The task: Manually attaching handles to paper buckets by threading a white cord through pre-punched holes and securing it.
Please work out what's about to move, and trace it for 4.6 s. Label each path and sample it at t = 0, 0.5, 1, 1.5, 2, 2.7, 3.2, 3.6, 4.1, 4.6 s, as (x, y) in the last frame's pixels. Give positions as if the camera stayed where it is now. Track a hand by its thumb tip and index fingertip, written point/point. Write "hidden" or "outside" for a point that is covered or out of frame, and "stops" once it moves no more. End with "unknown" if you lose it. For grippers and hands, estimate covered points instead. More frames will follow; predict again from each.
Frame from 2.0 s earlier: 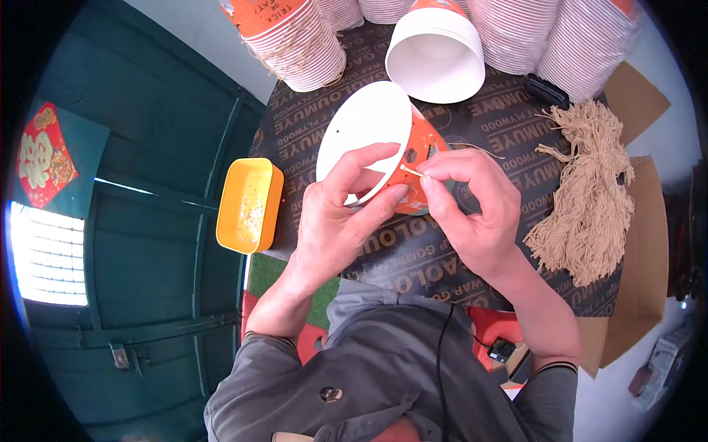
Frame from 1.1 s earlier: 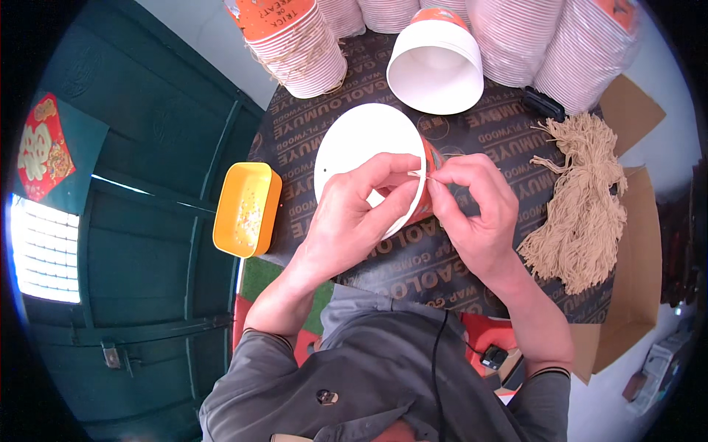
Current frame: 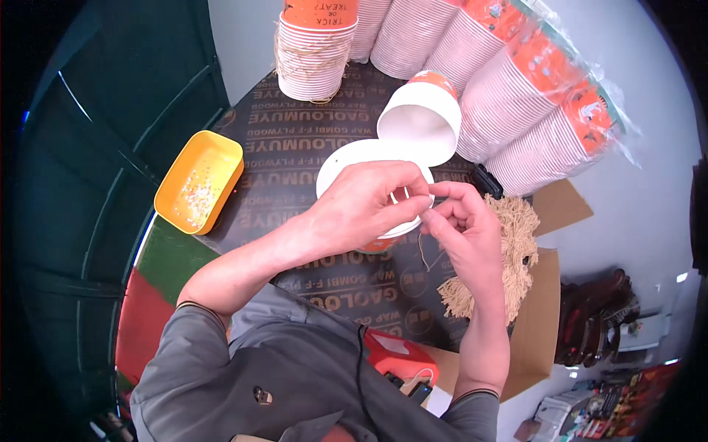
orange and white paper bucket: (376, 192) (379, 203) (380, 210) (380, 210) (380, 210) (383, 213) (373, 212) (365, 212) (362, 206) (365, 203)
thin beige cord: (423, 238) (424, 251) (447, 234) (443, 237) (444, 228) (438, 227) (438, 219) (436, 223) (430, 217) (433, 214)
left hand: (422, 203)/(418, 197) (436, 217)/(444, 203) (436, 238)/(436, 242) (425, 246)/(425, 249) (432, 238)/(428, 245) (439, 220)/(438, 226) (431, 229)/(434, 222) (425, 226)/(432, 218) (424, 217)/(439, 208) (428, 220)/(443, 210)
right hand: (425, 210)/(428, 194) (445, 210)/(444, 206) (462, 209)/(458, 193) (443, 194)/(438, 186) (469, 171)/(469, 161) (441, 237)/(450, 230) (439, 229)/(443, 216) (436, 228)/(439, 222) (429, 228)/(433, 220) (431, 222)/(428, 213)

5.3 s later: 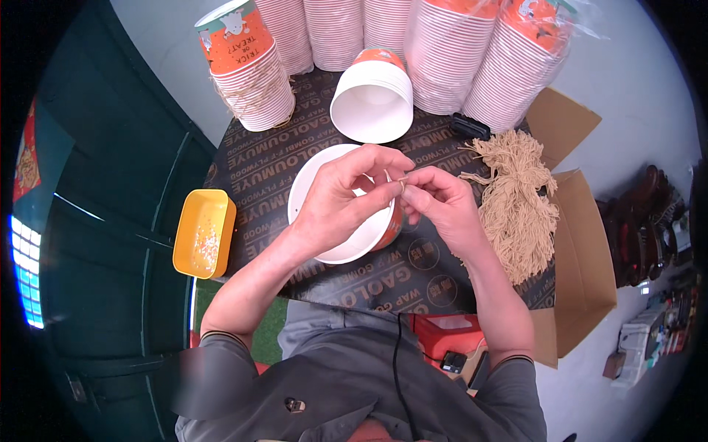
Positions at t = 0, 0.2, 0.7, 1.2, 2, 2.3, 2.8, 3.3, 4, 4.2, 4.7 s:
orange and white paper bucket: (346, 203) (345, 204) (347, 205) (346, 201) (351, 197) (356, 196) (348, 193) (337, 192) (351, 174) (351, 172) (357, 170)
thin beige cord: (403, 183) (403, 184) (405, 188) (402, 187) (410, 193) (415, 186) (407, 194) (392, 203) (392, 203) (393, 203) (398, 204)
left hand: (396, 189)/(404, 167) (396, 190)/(404, 165) (398, 190)/(406, 170) (400, 190)/(409, 170) (396, 184)/(398, 162) (387, 177)/(390, 159) (404, 172)/(410, 152) (382, 217)/(380, 194) (382, 193)/(380, 193) (383, 188)/(380, 190) (386, 184)/(383, 187)
right hand: (409, 190)/(399, 186) (409, 188)/(399, 187) (414, 188)/(405, 191) (410, 189)/(401, 190) (422, 190)/(414, 192) (429, 185)/(423, 190) (414, 201)/(409, 204) (396, 208)/(391, 208) (396, 212)/(396, 207) (400, 209)/(397, 203) (405, 204)/(405, 201)

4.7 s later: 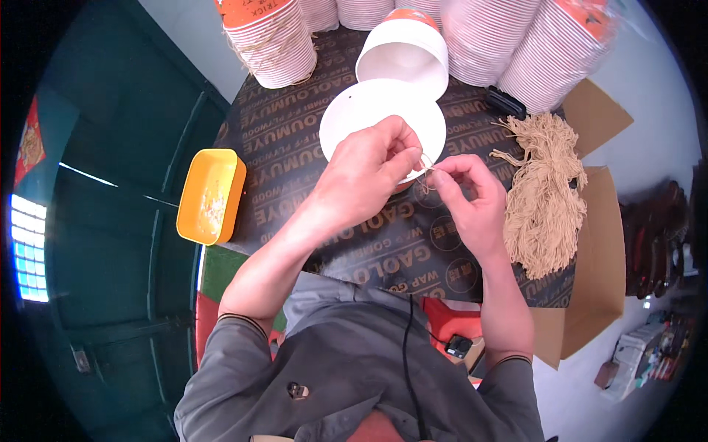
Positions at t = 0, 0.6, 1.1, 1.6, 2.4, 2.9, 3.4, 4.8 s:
orange and white paper bucket: (383, 134) (388, 132) (389, 132) (396, 130) (398, 129) (396, 130) (388, 133) (382, 131)
left hand: (414, 153)/(410, 156) (429, 154)/(429, 151) (430, 163)/(433, 148) (427, 173)/(435, 148) (425, 171)/(439, 143) (427, 178)/(435, 159) (421, 175)/(424, 165) (412, 179)/(411, 172)
right hand: (433, 177)/(434, 173) (440, 177)/(446, 175) (443, 171)/(447, 166) (443, 172)/(454, 163) (442, 173)/(446, 163) (446, 172)/(445, 174) (446, 171)/(440, 173) (439, 165)/(443, 165)

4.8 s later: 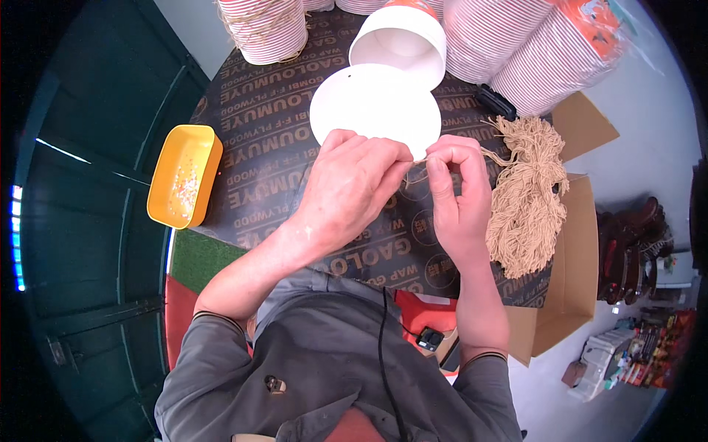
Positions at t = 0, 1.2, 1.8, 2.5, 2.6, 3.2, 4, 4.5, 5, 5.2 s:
orange and white paper bucket: (375, 118) (371, 117) (377, 118) (339, 125) (341, 132) (337, 164) (336, 151) stops
thin beige cord: (414, 170) (423, 162) (421, 168) (415, 141) (418, 121) (392, 123) (375, 95) (376, 90) (410, 108) (409, 117)
left hand: (402, 171)/(402, 163) (411, 175)/(414, 157) (406, 175)/(408, 164) (302, 173)/(316, 166) (272, 163)/(291, 157) (394, 109)/(407, 119) (347, 69)/(340, 62) (412, 158)/(407, 146) (412, 136)/(402, 136) (414, 132)/(406, 130)
right hand: (432, 158)/(435, 159) (430, 161)/(435, 164) (439, 154)/(437, 156) (538, 97)/(521, 90) (571, 77)/(554, 67) (461, 60)/(439, 55) (418, 123)/(406, 118) (439, 115)/(422, 104) (444, 115)/(449, 92) (428, 128)/(422, 104)

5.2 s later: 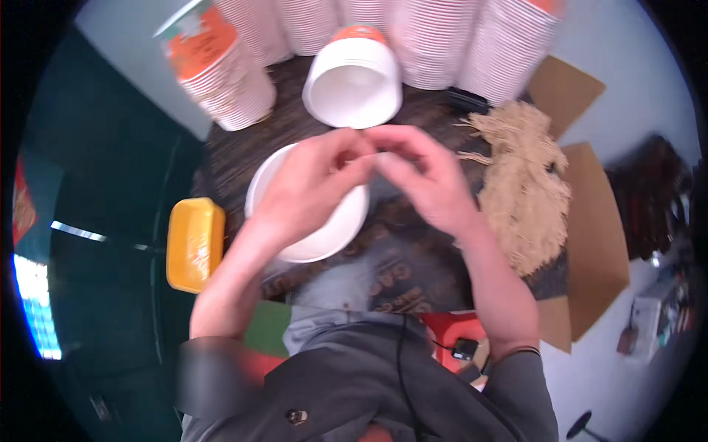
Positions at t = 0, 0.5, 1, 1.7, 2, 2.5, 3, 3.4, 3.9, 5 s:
orange and white paper bucket: (308, 201) (308, 201) (293, 186) (318, 226) (316, 228) (310, 226) (279, 201) (265, 228) (276, 239) (276, 239)
thin beige cord: (360, 152) (368, 155) (357, 157) (355, 192) (356, 186) (354, 190) (348, 198) (339, 206) (353, 195) (324, 217)
left hand: (366, 165)/(363, 164) (361, 159)/(356, 163) (344, 215)/(339, 191) (292, 211)/(300, 198) (297, 212)/(306, 200) (301, 214)/(308, 200) (314, 233)/(316, 217) (324, 221)/(327, 201) (329, 215)/(327, 209) (350, 221)/(352, 213)
right hand: (379, 157)/(370, 134) (388, 150)/(381, 148) (391, 156)/(393, 154) (364, 196)/(366, 189) (368, 192)/(370, 184) (365, 193)/(365, 187) (358, 199)/(360, 194) (350, 210)/(350, 203) (364, 191)/(359, 183) (312, 209)/(288, 206)

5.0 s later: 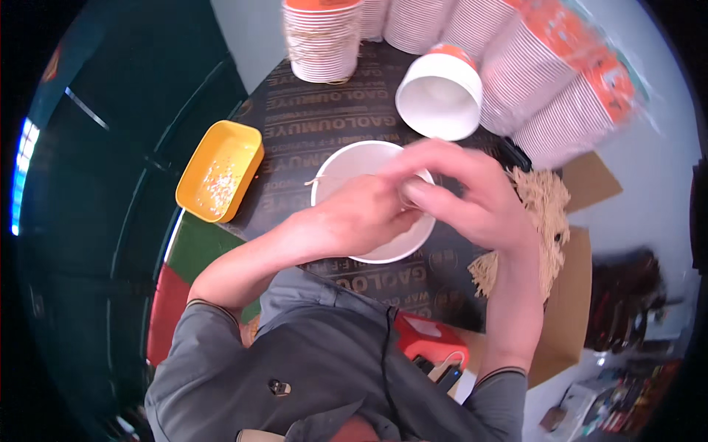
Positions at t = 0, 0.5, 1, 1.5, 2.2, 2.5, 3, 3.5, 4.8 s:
thin beige cord: (404, 202) (412, 217) (418, 212) (429, 216) (435, 224) (440, 223) (447, 219) (438, 209) (419, 216)
left hand: (415, 215)/(412, 208) (400, 216)/(400, 209) (412, 213)/(414, 199) (422, 221)/(420, 209) (423, 225)/(420, 227) (441, 215)/(439, 222) (445, 230)/(435, 234) (437, 212)/(426, 223) (421, 206)/(419, 218)
right hand: (419, 192)/(396, 180) (438, 191)/(433, 169) (429, 216)/(432, 211) (439, 211)/(441, 206) (446, 216)/(450, 209) (443, 225)/(448, 216) (449, 216)/(451, 213) (435, 223)/(447, 200) (420, 229)/(427, 212)

